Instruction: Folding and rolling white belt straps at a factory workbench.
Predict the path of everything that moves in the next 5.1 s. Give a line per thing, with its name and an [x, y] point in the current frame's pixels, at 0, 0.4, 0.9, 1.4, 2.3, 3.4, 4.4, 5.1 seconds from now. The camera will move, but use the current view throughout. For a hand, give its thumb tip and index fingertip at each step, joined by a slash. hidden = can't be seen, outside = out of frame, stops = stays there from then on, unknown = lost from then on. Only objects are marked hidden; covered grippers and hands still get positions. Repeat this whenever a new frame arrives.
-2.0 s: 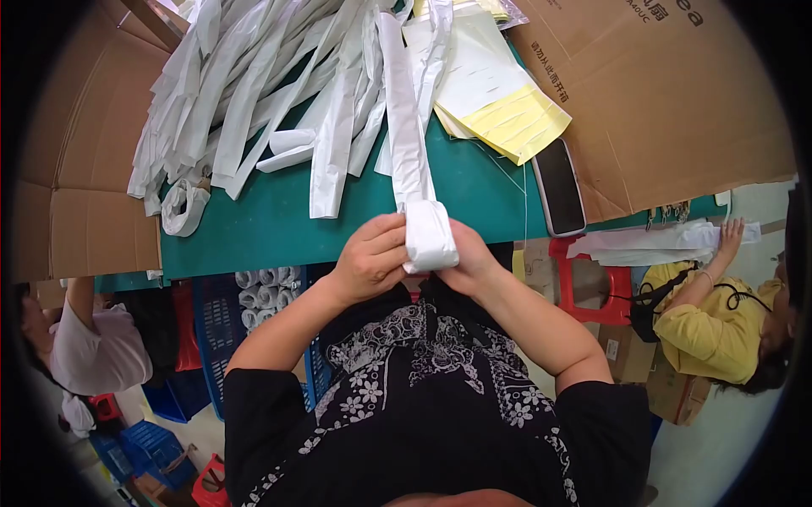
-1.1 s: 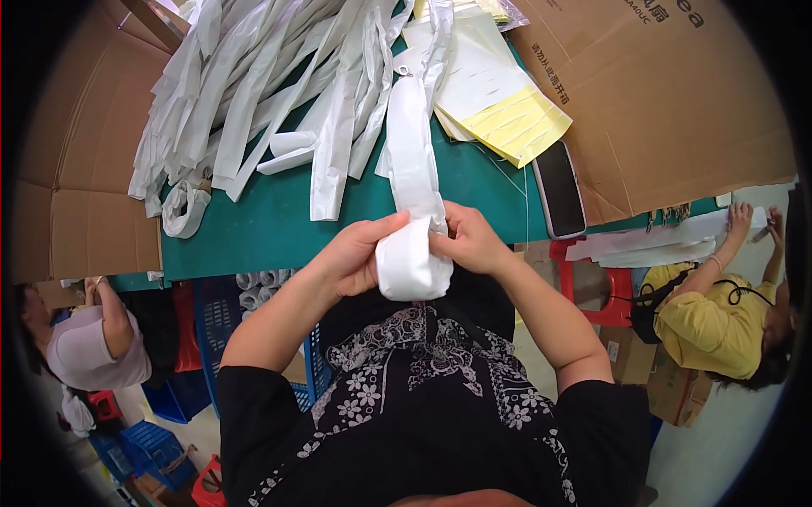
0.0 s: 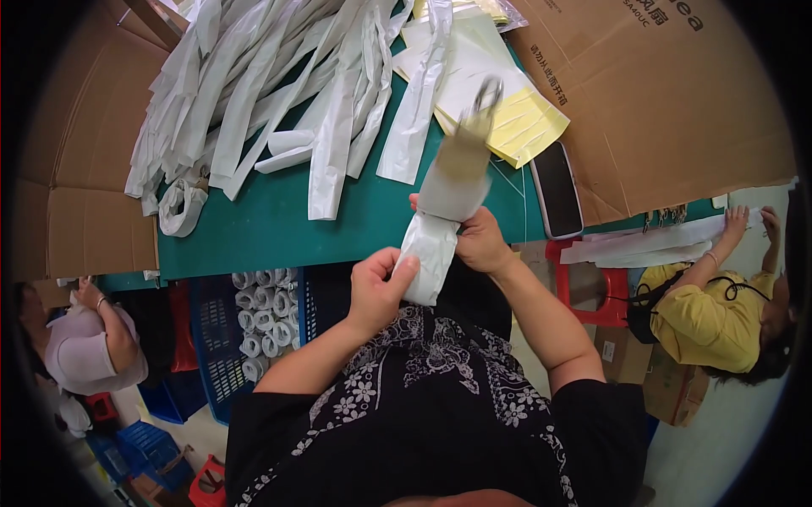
white paper-wrapped belt strap: [431, 247] [453, 231] [534, 179] [534, 102] [533, 96] [403, 191] [398, 219] [407, 213]
white adhesive label strip: hidden hidden hidden hidden [309, 37] [401, 220] [413, 218] [436, 191]
left hand: [413, 261]/[416, 268] [446, 243]/[443, 242] [513, 205]/[508, 189] [477, 114]/[466, 103] [345, 58]/[351, 49] [408, 221]/[392, 244] [392, 271]/[417, 216] [362, 233]/[352, 211]
right hand: [427, 238]/[419, 204] [461, 206]/[443, 184] [517, 214]/[510, 198] [532, 123]/[540, 117] [535, 119]/[543, 113] [416, 224]/[424, 191] [414, 258]/[428, 232] [420, 244]/[425, 223]

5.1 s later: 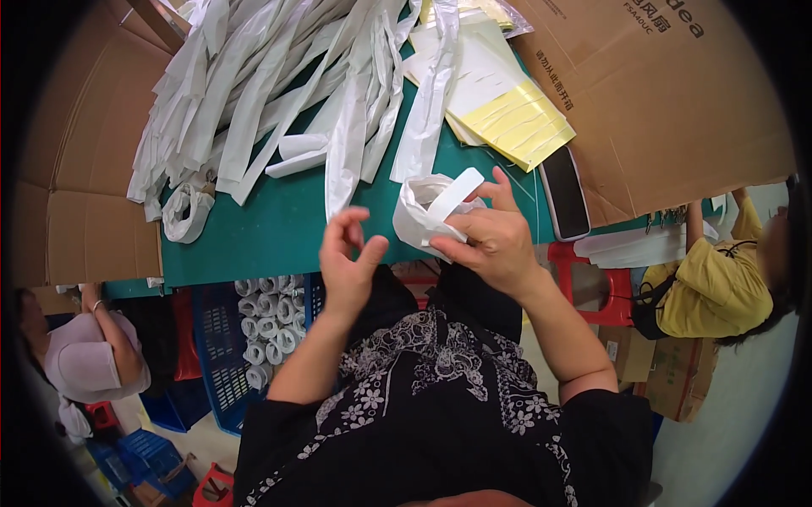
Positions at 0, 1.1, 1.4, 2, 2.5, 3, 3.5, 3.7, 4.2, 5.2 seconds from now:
white paper-wrapped belt strap: [429, 215] [455, 289] [444, 280] [398, 289] [160, 209] stops
white paper-wrapped belt strap: [433, 89] [433, 89] [433, 89] [433, 89] [433, 89] [438, 95] [448, 143] [446, 138] [437, 146] [433, 144]
white adhesive label strip: [454, 194] [437, 296] [433, 278] hidden hidden hidden hidden hidden hidden hidden
left hand: [380, 237]/[369, 214] [430, 289]/[451, 274] [423, 300]/[437, 265] [403, 319]/[410, 260] [155, 217]/[148, 211] [400, 179]/[434, 155] [432, 262]/[458, 260] [408, 295]/[410, 282] [399, 274]/[396, 260] [388, 296]/[394, 297]
right hand: [439, 247]/[444, 225] [457, 278]/[435, 281] [442, 250]/[427, 267] [415, 309]/[396, 282] [433, 184]/[436, 172] [435, 129]/[431, 135] [446, 121]/[435, 129] [451, 111]/[437, 116] [439, 111]/[431, 114] [441, 114]/[429, 121]

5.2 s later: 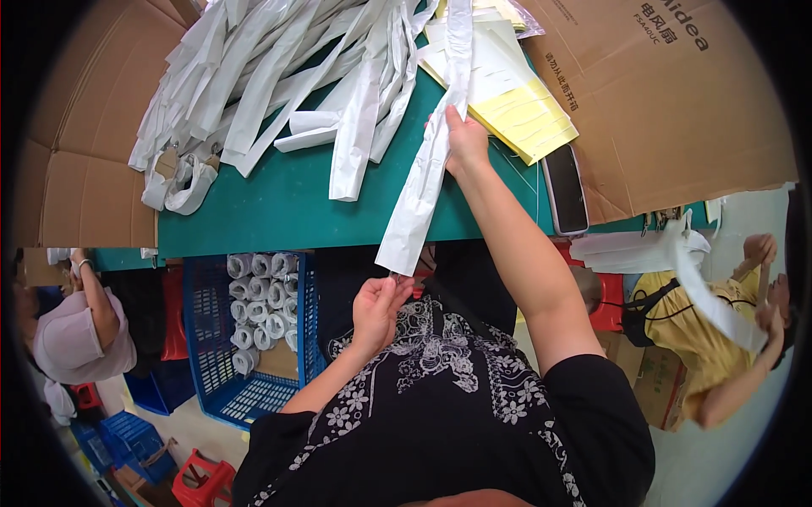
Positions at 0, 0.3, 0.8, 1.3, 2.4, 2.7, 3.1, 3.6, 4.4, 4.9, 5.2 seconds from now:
white paper-wrapped belt strap: [440, 133] [442, 135] [438, 159] [454, 161] [449, 168] [445, 206] [448, 216] [458, 202] [472, 203] [461, 213] [440, 242]
left hand: [386, 280]/[391, 281] [363, 266]/[379, 259] [397, 273]/[400, 262] [433, 261]/[467, 265] [445, 230]/[448, 241] [446, 202]/[456, 229] [405, 175]/[454, 230] [444, 256]/[453, 239] [462, 262]/[460, 218] [458, 252]/[453, 249] [461, 228]/[462, 232]
right hand: [450, 105]/[437, 111] [441, 112]/[431, 117] [430, 169]/[426, 170] [443, 161]/[436, 161] [444, 167]/[433, 170] [456, 208]/[440, 204] [451, 221]/[458, 220] [459, 222]/[443, 223] [463, 203]/[449, 197] [451, 219]/[442, 179] [450, 232]/[429, 206]

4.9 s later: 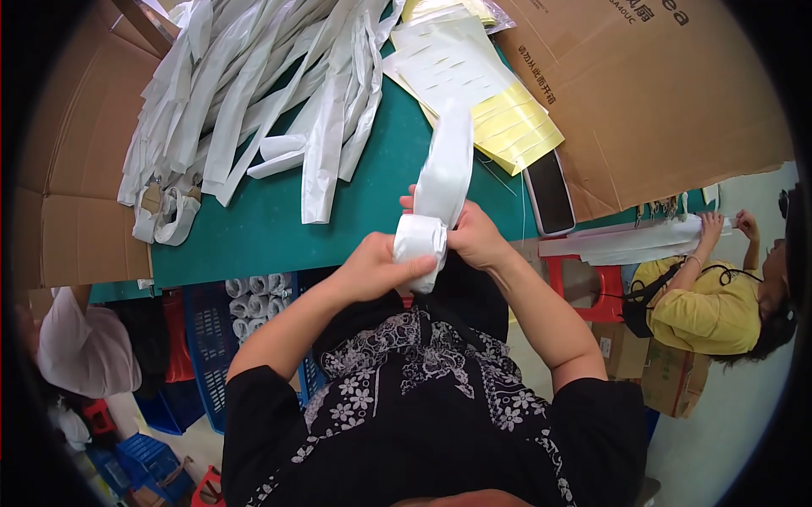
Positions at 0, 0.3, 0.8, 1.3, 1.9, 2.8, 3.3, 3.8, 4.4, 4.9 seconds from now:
white paper-wrapped belt strap: [428, 231] [409, 261] [416, 204] [597, 120] [528, 92] [420, 147] [407, 175] [408, 176] [376, 202] [378, 205]
white adhesive label strip: hidden hidden hidden hidden [481, 85] [403, 175] [398, 203] [374, 204] [429, 172] [389, 189]
left hand: [432, 267]/[429, 263] [434, 242]/[439, 244] [428, 189]/[432, 179] [465, 79]/[458, 94] [477, 97]/[465, 96] [418, 174]/[402, 189] [412, 204]/[403, 215] [385, 202]/[368, 190] [395, 261]/[402, 210] [393, 227]/[390, 206]
right hand: [423, 234]/[412, 193] [424, 247]/[399, 224] [466, 201]/[473, 157] [584, 147]/[574, 127] [536, 103]/[524, 91] [431, 176]/[437, 155] [422, 202]/[426, 183] [421, 206]/[425, 189] [403, 251]/[389, 195] [398, 244]/[401, 151]

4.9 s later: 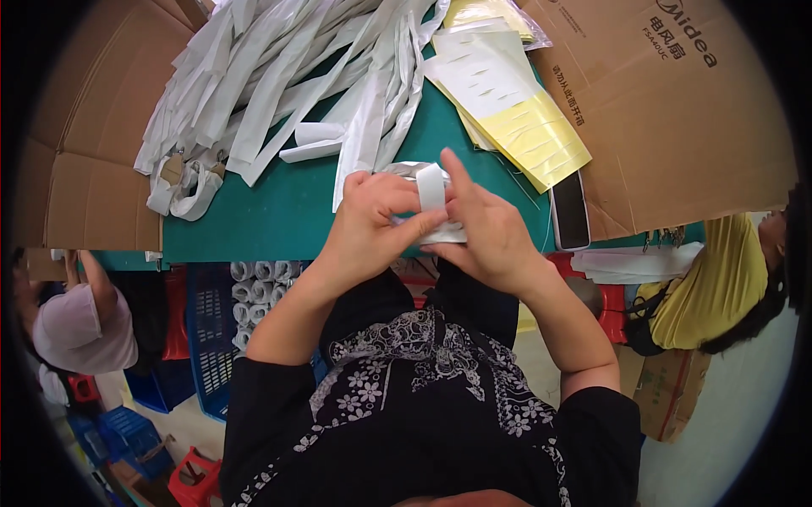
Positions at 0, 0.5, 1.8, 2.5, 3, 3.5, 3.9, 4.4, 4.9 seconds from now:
white paper-wrapped belt strap: [421, 203] [442, 239] [396, 263] [142, 165] stops
white paper-wrapped belt strap: [365, 124] [365, 124] [365, 124] [371, 116] [364, 118] [361, 120] [358, 121] [364, 134] [361, 150]
white adhesive label strip: [431, 189] [428, 255] hidden hidden hidden hidden hidden hidden hidden
left hand: [431, 226]/[430, 205] [417, 244]/[439, 230] [383, 277]/[380, 225] [287, 156]/[281, 144] [353, 215]/[354, 209] [343, 202]/[348, 208] [340, 204]/[347, 203] [348, 224]/[352, 229] [349, 278]/[356, 284]
right hand: [433, 243]/[449, 153] [445, 239]/[429, 202] [398, 250]/[386, 240] [376, 141]/[388, 158] [377, 124]/[375, 136] [369, 132]/[365, 146] [363, 127]/[356, 131] [367, 128]/[358, 133] [367, 119]/[351, 128]

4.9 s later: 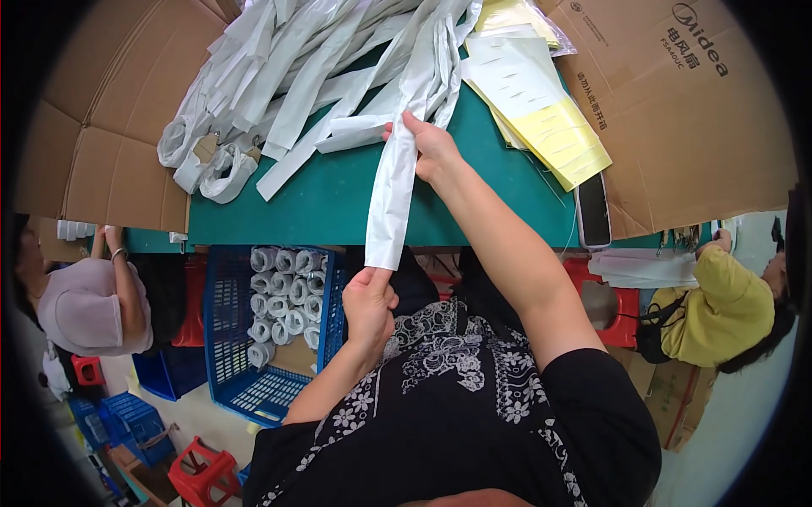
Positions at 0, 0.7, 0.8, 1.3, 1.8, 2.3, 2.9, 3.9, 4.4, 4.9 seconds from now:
white paper-wrapped belt strap: [403, 139] [420, 160] [416, 163] [373, 96] [484, 41] [502, 126] [494, 172] [499, 190] stops
left hand: [385, 262]/[391, 268] [381, 252]/[392, 235] [410, 252]/[433, 244] [259, 403]/[280, 404] [477, 146]/[491, 123] [486, 222]/[508, 203] [503, 189]/[507, 203] [482, 236]/[493, 221] [499, 200]/[499, 211] [489, 243]/[494, 211]
right hand: [408, 111]/[391, 120] [419, 138]/[401, 144] [418, 133]/[398, 138] outside outside/[536, 20] [500, 116]/[483, 121] [505, 180]/[488, 182] [509, 199]/[484, 190] [491, 217]/[470, 194] [496, 183]/[471, 176]

